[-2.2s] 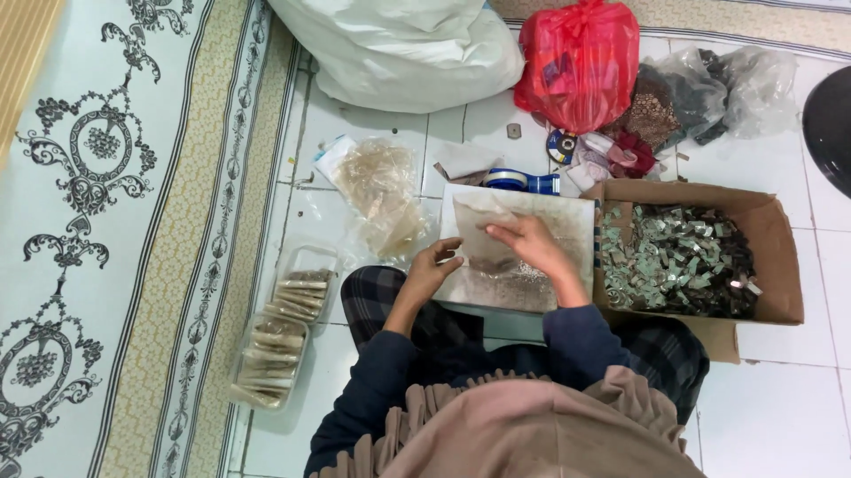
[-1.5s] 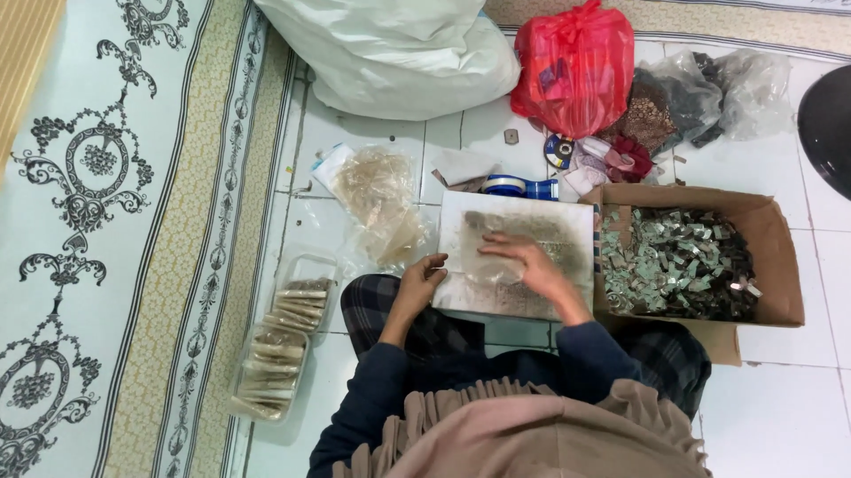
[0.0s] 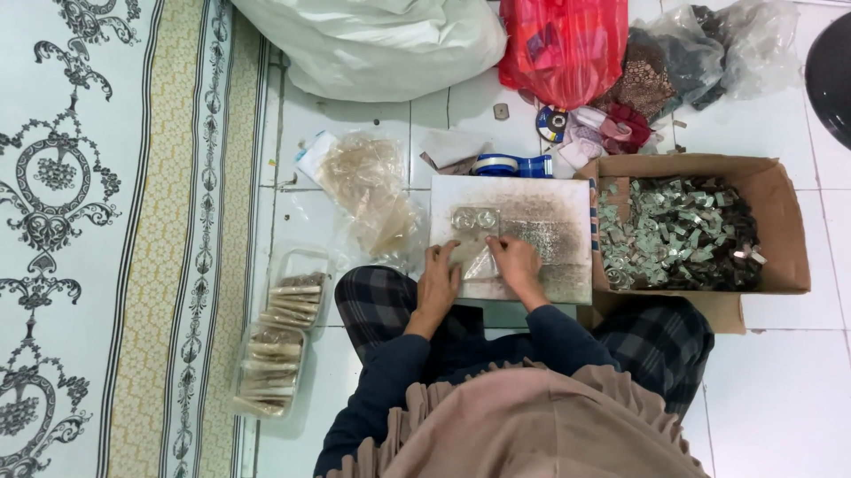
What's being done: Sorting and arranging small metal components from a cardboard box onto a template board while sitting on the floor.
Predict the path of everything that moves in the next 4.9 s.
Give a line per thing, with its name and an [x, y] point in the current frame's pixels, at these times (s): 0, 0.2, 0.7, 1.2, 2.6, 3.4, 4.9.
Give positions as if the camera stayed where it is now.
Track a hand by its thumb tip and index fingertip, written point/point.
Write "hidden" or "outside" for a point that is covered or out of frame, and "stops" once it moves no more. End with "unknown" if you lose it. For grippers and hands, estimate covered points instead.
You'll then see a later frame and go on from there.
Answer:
left hand: [457, 267]/[456, 241] [473, 283]/[467, 255] [471, 278]/[465, 257] [469, 277]/[465, 273] [464, 260]/[462, 255] [464, 251]/[460, 249] [463, 240]/[473, 239]
right hand: [489, 240]/[497, 250] [488, 239]/[501, 242] [477, 283]/[476, 261] [488, 278]/[485, 268] [498, 256]/[499, 252] [492, 248]/[497, 244] [540, 169]/[540, 167]

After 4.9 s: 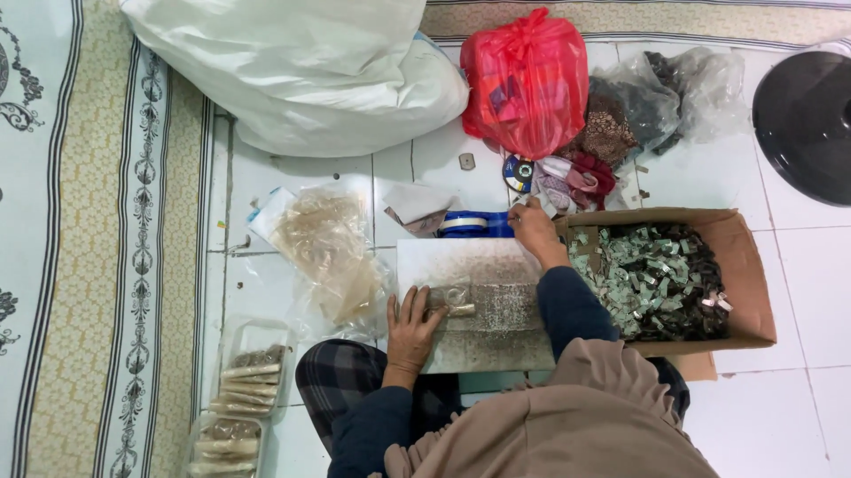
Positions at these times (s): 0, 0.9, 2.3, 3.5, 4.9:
small clear plastic bag of metal parts: [449, 304] [449, 304] [448, 300] [446, 302] [256, 352]
left hand: [433, 309]/[444, 308] [433, 309]/[441, 309] [433, 305]/[442, 304] [441, 314]/[439, 309] [240, 361]/[231, 344]
right hand: [510, 221]/[510, 218] [516, 221]/[512, 209] [506, 252]/[512, 231] [460, 298]/[452, 246] [273, 345]/[277, 340]

